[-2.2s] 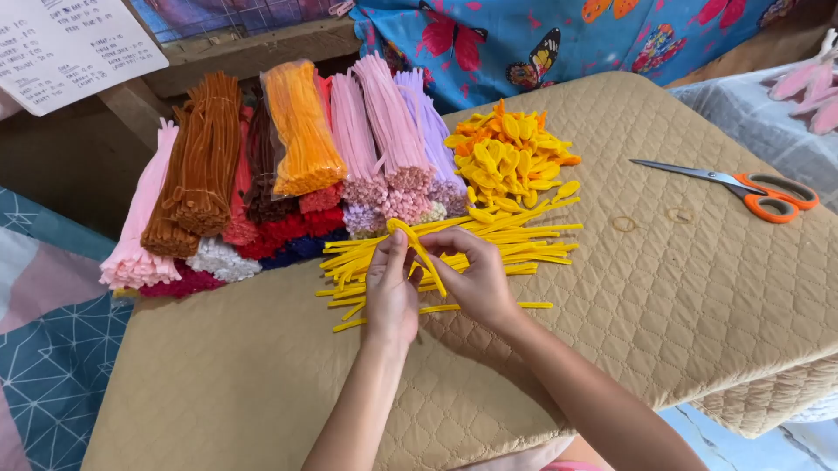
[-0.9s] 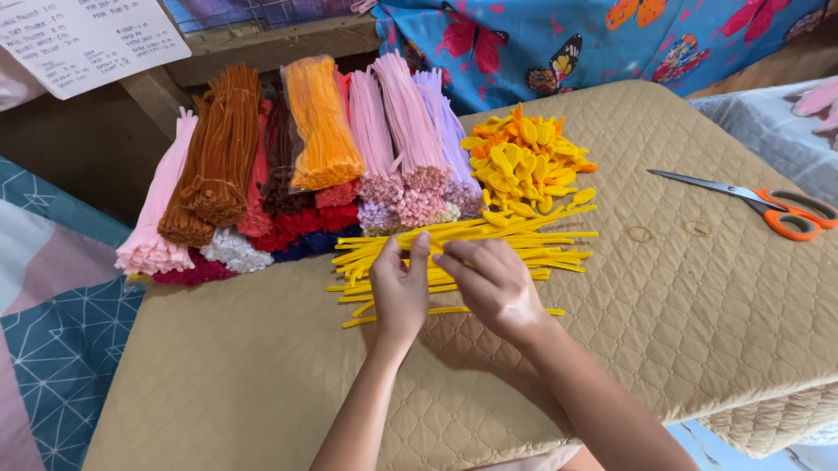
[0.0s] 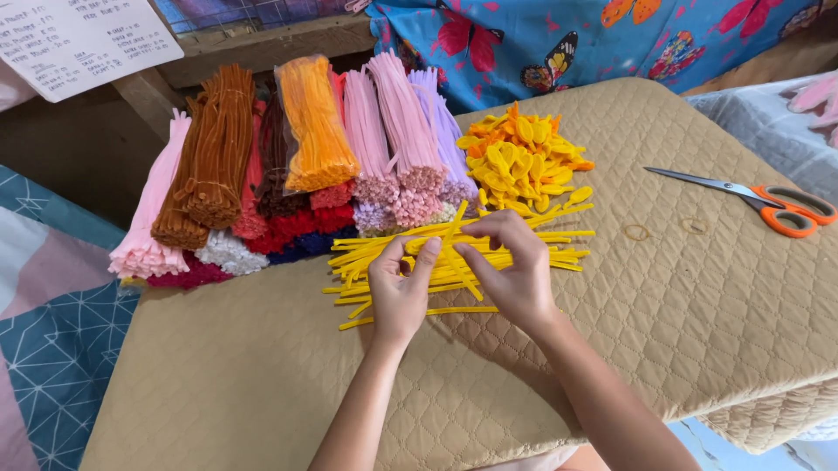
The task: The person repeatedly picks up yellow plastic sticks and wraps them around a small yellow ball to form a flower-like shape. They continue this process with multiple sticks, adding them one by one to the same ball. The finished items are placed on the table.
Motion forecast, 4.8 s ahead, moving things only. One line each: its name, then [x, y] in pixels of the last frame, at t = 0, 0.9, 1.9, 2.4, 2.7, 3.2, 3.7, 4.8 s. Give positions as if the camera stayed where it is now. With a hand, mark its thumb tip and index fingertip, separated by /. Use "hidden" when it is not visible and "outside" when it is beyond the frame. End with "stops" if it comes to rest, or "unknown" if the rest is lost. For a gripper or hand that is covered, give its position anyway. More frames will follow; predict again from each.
yellow pipe cleaner petal: [443, 241] [448, 242] [450, 264] [460, 263] [447, 252] [438, 243] [439, 235] [420, 245]
left hand: [438, 240]/[442, 246] [446, 243]/[447, 226] [430, 256]/[428, 256] [457, 275]/[457, 275] [444, 264]/[441, 271] [442, 253]/[437, 265] [445, 247]/[446, 259] [438, 242]/[443, 254]
right hand: [459, 245]/[462, 230] [453, 254]/[450, 261] [466, 260]/[467, 264] [470, 251]/[465, 253] [491, 229]/[481, 223] [454, 262]/[451, 250] [450, 254]/[451, 253] [447, 263]/[444, 252]

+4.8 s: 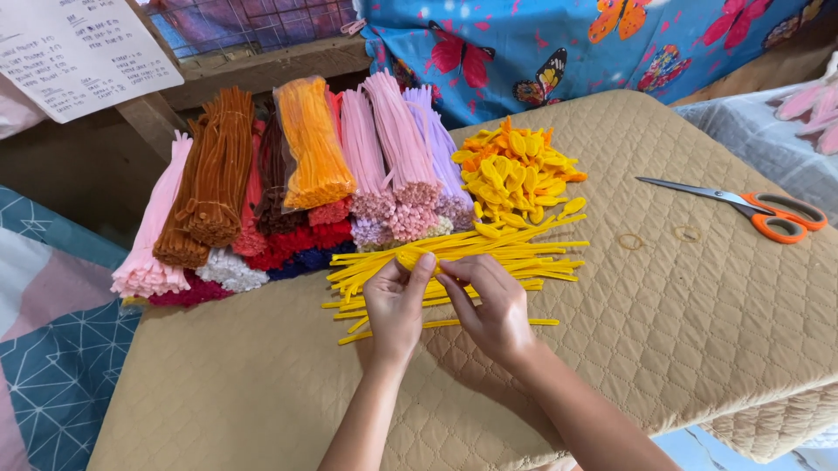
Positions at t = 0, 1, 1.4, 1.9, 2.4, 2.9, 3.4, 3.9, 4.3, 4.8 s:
right hand: [442, 276]/[439, 265] [451, 267]/[449, 279] [444, 275]/[439, 269] [445, 273]/[442, 280] [435, 280]/[438, 265] [453, 268]/[448, 277] [442, 272]/[440, 269] [440, 278]/[442, 268] [449, 274]/[443, 285] [448, 275]/[438, 286]

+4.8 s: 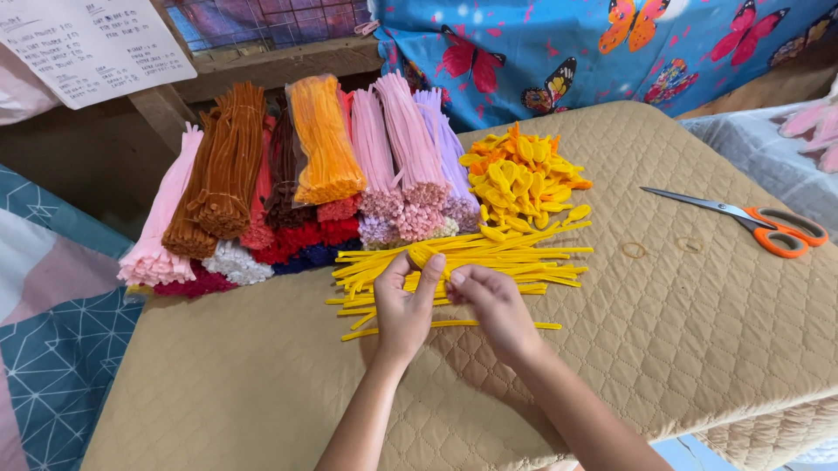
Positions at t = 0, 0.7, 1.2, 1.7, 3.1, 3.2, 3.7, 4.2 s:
yellow pipe cleaner petal: [424, 256] [439, 259] [445, 269] hidden hidden hidden hidden hidden
yellow pipe cleaner: hidden hidden hidden hidden [380, 242] [373, 241] [424, 223] [435, 263]
left hand: [440, 258]/[447, 271] [431, 251]/[437, 256] [407, 241]/[418, 238] [362, 232]/[362, 221] [304, 237]/[306, 219] [291, 238]/[292, 222] [350, 233]/[356, 213] [429, 250]/[432, 243]
right hand: [456, 276]/[446, 287] [454, 281]/[448, 284] [457, 279]/[451, 280] [463, 259]/[455, 250] [460, 253]/[454, 251] [469, 249]/[467, 246] [532, 185]/[530, 195] [448, 243]/[452, 226]

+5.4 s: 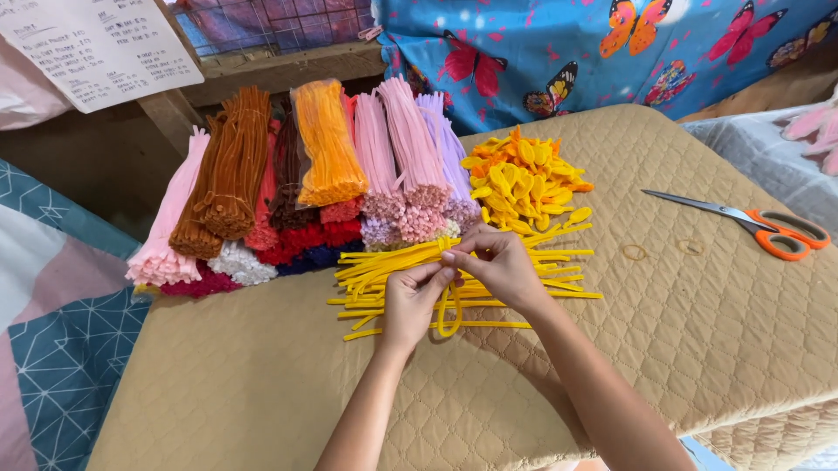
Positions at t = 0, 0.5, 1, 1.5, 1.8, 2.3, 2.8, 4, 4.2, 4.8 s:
yellow pipe cleaner: [449, 296] [387, 259] [371, 260] [388, 263] [420, 279] [463, 237] [460, 241] [447, 264] [457, 268] [453, 250]
left hand: [461, 265]/[466, 264] [363, 241]/[371, 241] [335, 246]/[341, 237] [371, 238]/[378, 238] [422, 254]/[432, 249] [435, 254]/[430, 248] [430, 252]/[430, 246] [420, 254]/[424, 254] [428, 261]/[434, 261] [424, 261]/[427, 260]
right hand: [447, 260]/[445, 256] [414, 298]/[426, 257] [415, 281]/[414, 268] [418, 303]/[412, 282] [418, 305]/[412, 300] [453, 240]/[458, 249] [445, 243]/[450, 249] [440, 262]/[435, 256] [445, 262]/[438, 257] [449, 263]/[446, 260]

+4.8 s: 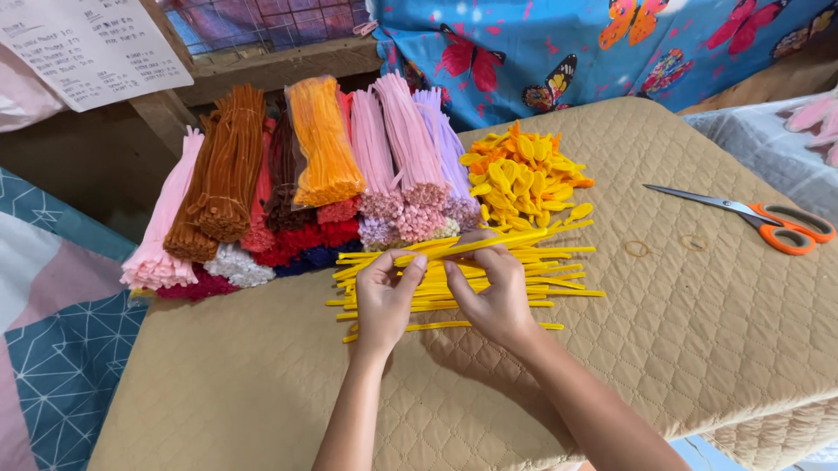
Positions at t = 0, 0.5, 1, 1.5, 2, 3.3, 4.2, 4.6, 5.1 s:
yellow pipe cleaner: [452, 250] [446, 254] [451, 268] [443, 263] [449, 266] [444, 271] [437, 269] [439, 273] [458, 360]
left hand: [423, 261]/[426, 260] [423, 262]/[428, 261] [430, 266]/[433, 264] [426, 265]/[430, 263] [434, 272]/[439, 268] [438, 275]/[436, 277] [429, 267]/[432, 274] [433, 266]/[437, 276] [455, 359]/[452, 361]
right hand: [447, 263]/[445, 260] [448, 266]/[434, 272] [443, 264]/[439, 261] [449, 260]/[450, 259] [450, 267]/[454, 277] [455, 262]/[456, 266] [451, 276]/[448, 271] [442, 284]/[443, 283] [466, 357]/[473, 358]

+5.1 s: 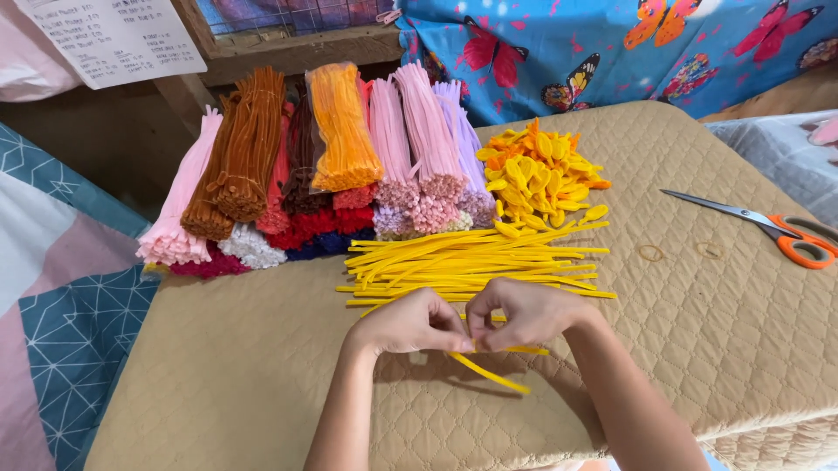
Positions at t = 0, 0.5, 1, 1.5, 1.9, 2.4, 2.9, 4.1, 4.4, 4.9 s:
yellow pipe cleaner: [469, 351] [454, 264] [470, 241] [425, 228] [434, 241] [434, 243] [435, 244] [433, 240] [432, 240] [449, 251]
left hand: [466, 349]/[462, 352] [451, 275]/[451, 271] [463, 262]/[461, 259] [424, 233]/[425, 235] [434, 246]/[433, 245] [435, 247]/[432, 245] [435, 249]/[433, 247] [433, 248]/[432, 245] [434, 247]/[434, 247] [445, 259]/[448, 255]
right hand: [477, 348]/[484, 350] [513, 212]/[533, 187] [480, 214]/[487, 206] [450, 226]/[447, 219] [444, 238]/[438, 237] [441, 240]/[436, 239] [444, 240]/[440, 238] [441, 241]/[438, 241] [440, 238]/[437, 233] [444, 233]/[443, 229]

